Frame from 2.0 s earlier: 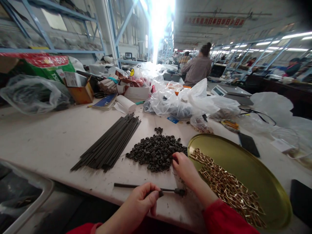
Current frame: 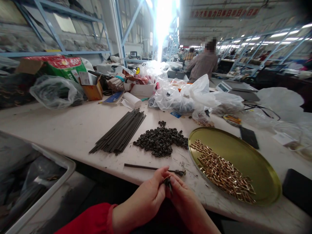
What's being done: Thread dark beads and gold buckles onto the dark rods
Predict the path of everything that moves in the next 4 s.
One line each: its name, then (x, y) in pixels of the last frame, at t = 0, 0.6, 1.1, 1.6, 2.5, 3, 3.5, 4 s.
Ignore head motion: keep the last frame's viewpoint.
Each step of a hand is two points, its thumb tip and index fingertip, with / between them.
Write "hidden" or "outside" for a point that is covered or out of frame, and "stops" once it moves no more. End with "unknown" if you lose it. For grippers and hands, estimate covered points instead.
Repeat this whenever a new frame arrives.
dark rod with gold buckle: (167, 182) (165, 181) (166, 187) (167, 208) (164, 196) (167, 205) (167, 216) (167, 218)
left hand: (166, 184)/(170, 169) (165, 181)/(164, 174) (166, 189)/(163, 199) (166, 214)/(164, 224) (166, 198)/(166, 204) (169, 205)/(165, 207) (168, 218)/(162, 230) (164, 227)/(166, 233)
right hand: (169, 178)/(162, 172) (169, 180)/(168, 170) (172, 189)/(170, 176) (169, 215)/(170, 214) (170, 190)/(168, 195) (170, 201)/(165, 200) (173, 213)/(166, 205) (169, 220)/(163, 206)

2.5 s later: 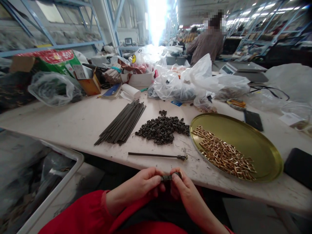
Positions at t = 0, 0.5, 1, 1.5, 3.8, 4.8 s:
dark rod with gold buckle: (166, 177) (169, 185) (169, 194) (170, 196) hidden (153, 151)
flat dark rod: hidden hidden hidden hidden (125, 120) (161, 153)
left hand: (167, 178)/(168, 184) (170, 185)/(167, 187) (170, 195)/(165, 205) (166, 203)/(169, 208) (131, 124)/(127, 123) (162, 156)/(167, 163)
right hand: (171, 172)/(169, 177) (172, 181)/(167, 181) (174, 191)/(168, 186) (171, 197)/(166, 186) unknown

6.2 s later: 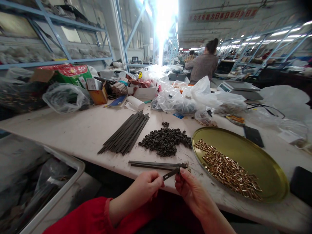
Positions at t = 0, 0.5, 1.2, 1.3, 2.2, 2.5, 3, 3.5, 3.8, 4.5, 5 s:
flat dark rod: (166, 177) (167, 176) (169, 183) (171, 185) (172, 166) (171, 165) (168, 173) (164, 173) (163, 172) (164, 178) (159, 178)
dark ring bead: (178, 170) (174, 174) (170, 183) (172, 185) hidden hidden hidden hidden hidden hidden hidden
gold buckle: hidden hidden hidden hidden (197, 141) (193, 147) (175, 181) (168, 184) (168, 179) (167, 187) (178, 178)
left hand: (163, 179)/(162, 188) (164, 179)/(162, 188) (169, 185)/(168, 197) (169, 188)/(169, 199) (171, 164)/(167, 171) (170, 165)/(168, 172) (170, 180)/(169, 182) (168, 180)/(167, 182) (168, 179)/(167, 180) (168, 185)/(167, 187) (161, 180)/(160, 188)
right hand: (181, 169)/(181, 171) (176, 176)/(175, 171) (172, 185)/(171, 180) (174, 185)/(173, 180) (200, 143)/(197, 145) (196, 150)/(194, 152) (178, 185)/(170, 182) (169, 182)/(170, 180) (169, 180)/(170, 181) (171, 183)/(171, 176) (178, 179)/(177, 172)

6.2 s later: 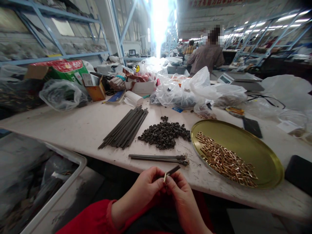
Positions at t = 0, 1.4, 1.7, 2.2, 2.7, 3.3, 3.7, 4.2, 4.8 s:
flat dark rod: (166, 175) (163, 188) (168, 190) (170, 186) (165, 179) (167, 185) (163, 172) (162, 157) (167, 157)
gold buckle: (165, 177) (165, 186) (169, 187) (170, 184) (169, 178) (168, 184) (166, 173) (164, 158) hidden
dark ring bead: hidden hidden hidden hidden hidden hidden hidden (173, 144) (171, 154)
left hand: (170, 180)/(166, 181) (171, 184)/(165, 186) (172, 190)/(168, 190) (173, 185)/(170, 187) (170, 182)/(172, 180) (167, 186)/(169, 171) (168, 173)/(172, 177) (165, 156)/(164, 160) (168, 157)/(166, 165)
right hand: (167, 176)/(167, 179) (166, 193)/(165, 195) (173, 195)/(174, 199) (174, 185)/(175, 186) (174, 183)/(170, 180) (173, 185)/(169, 182) (168, 166)/(169, 164) (173, 143)/(172, 144) (171, 155)/(173, 152)

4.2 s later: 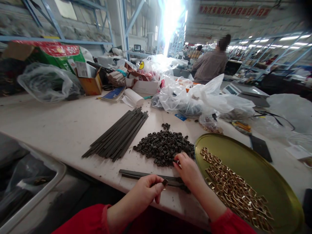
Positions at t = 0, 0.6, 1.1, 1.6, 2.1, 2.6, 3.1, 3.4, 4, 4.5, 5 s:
flat dark rod: (163, 184) (171, 190) (173, 202) (171, 199) (170, 205) (172, 222) (170, 231) (169, 232) (167, 219) outside outside
gold buckle: (165, 187) hidden hidden hidden hidden (173, 217) (174, 225) (174, 223) (174, 213) outside outside
dark ring bead: (176, 162) (177, 188) (177, 203) (173, 199) (173, 204) hidden hidden hidden hidden hidden hidden
left hand: (167, 185)/(165, 188) (173, 191)/(169, 201) (176, 204)/(173, 216) (171, 201)/(171, 212) (168, 209)/(174, 213) (172, 227)/(179, 203) (168, 224)/(164, 199) (173, 227)/(164, 223) (170, 223)/(171, 233) outside outside
right hand: (176, 162)/(174, 162) (178, 192)/(180, 184) (180, 204)/(178, 196) (177, 199)/(178, 197) (173, 207)/(174, 201) (179, 221)/(174, 202) (176, 233)/(166, 212) outside/(169, 213) (173, 217)/(173, 208) outside/(175, 230) outside

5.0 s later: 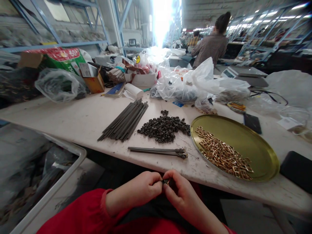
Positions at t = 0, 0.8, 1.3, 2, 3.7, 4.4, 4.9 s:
flat dark rod: (163, 183) (164, 184) (163, 191) (165, 185) (149, 151) stops
gold buckle: (166, 182) (171, 184) hidden hidden hidden hidden (177, 142)
flat dark rod: hidden hidden hidden hidden (130, 113) (163, 159) (156, 145)
left hand: (160, 185)/(160, 194) (162, 191)/(161, 194) (161, 194)/(158, 201) (167, 189)/(166, 190) (132, 117)/(131, 118) (162, 160)/(163, 165) (156, 148)/(159, 147)
right hand: (164, 186)/(163, 183) (162, 187)/(165, 186) (165, 189)/(166, 195) (170, 180)/(165, 180) (168, 153)/(169, 146) (169, 145)/(169, 153) (175, 127)/(173, 127)

